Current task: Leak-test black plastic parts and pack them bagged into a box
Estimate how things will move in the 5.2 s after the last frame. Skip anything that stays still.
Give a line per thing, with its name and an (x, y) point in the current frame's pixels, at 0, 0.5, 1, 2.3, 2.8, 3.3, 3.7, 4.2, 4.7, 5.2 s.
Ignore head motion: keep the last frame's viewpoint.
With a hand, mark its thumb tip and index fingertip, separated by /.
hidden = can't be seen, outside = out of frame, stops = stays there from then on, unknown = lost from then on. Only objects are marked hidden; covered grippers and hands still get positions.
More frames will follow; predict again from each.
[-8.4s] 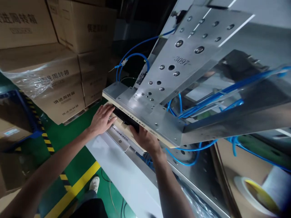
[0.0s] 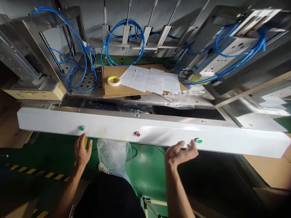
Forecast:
clear plastic bags: (114, 157) (113, 151) (110, 153) (111, 156) (111, 154) (113, 155) (117, 155) (118, 155) (123, 156) (117, 156)
left hand: (92, 140)/(87, 133) (110, 160)/(109, 159) (109, 160)/(109, 158) (107, 145)/(109, 148) (111, 145)/(112, 148) (114, 156)/(114, 145) (110, 147)/(110, 146) (111, 150)/(113, 144) (112, 146)/(115, 147) (109, 140)/(110, 143)
right hand: (181, 141)/(188, 139) (122, 153)/(119, 153) (120, 150)/(117, 151) (126, 152)/(121, 143) (117, 149)/(116, 140) (122, 145)/(118, 143) (138, 145)/(133, 142) (143, 147)/(138, 154) (173, 153)/(164, 151) (150, 150)/(146, 150)

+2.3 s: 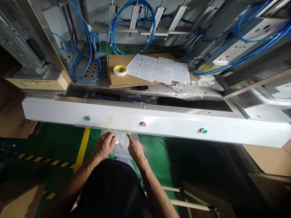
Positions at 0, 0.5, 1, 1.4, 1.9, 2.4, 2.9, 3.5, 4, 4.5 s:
clear plastic bags: (121, 144) (124, 142) (126, 143) (129, 143) (131, 143) (137, 144) (135, 143) (120, 143) (121, 142) (128, 147)
left hand: (115, 135)/(116, 138) (119, 135)/(120, 138) (121, 146)/(121, 135) (117, 138)/(116, 136) (118, 140)/(119, 134) (119, 137)/(121, 137) (117, 130)/(118, 133) (110, 133)/(109, 135) (109, 138)/(108, 138) (108, 137)/(108, 137)
right hand: (132, 142)/(127, 134) (124, 139)/(123, 130) (131, 135)/(125, 133) (147, 135)/(140, 133) (152, 137)/(145, 143) (184, 143)/(173, 141) (161, 139)/(155, 140) (130, 149)/(129, 138) (132, 150)/(134, 137) (146, 149)/(145, 147)

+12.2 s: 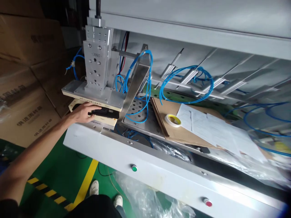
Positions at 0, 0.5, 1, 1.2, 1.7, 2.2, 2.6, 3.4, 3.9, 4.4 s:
black plastic part: (100, 111) (97, 109) (97, 108) (97, 108) (95, 106) (96, 108) (93, 111) (93, 111) (93, 111) hidden
left hand: (93, 114)/(101, 108) (93, 109)/(99, 105) (93, 112)/(101, 108) (92, 110)/(96, 106) (84, 109)/(84, 102) (87, 112)/(82, 102) (84, 132)/(76, 118) (124, 187)/(124, 174) (129, 184)/(121, 170) (142, 211)/(131, 192)

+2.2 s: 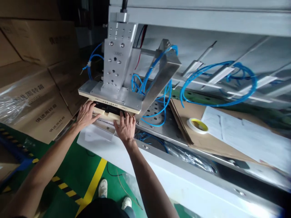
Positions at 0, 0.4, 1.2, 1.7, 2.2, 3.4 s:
clear plastic bags: (134, 189) (134, 189) (134, 189) (134, 189) (134, 189) outside
left hand: (99, 113)/(95, 103) (97, 133)/(89, 119) (138, 194)/(138, 181) (144, 192)/(135, 176) outside/(147, 201) outside
right hand: (114, 118)/(120, 110) (118, 154)/(122, 142) outside outside outside outside

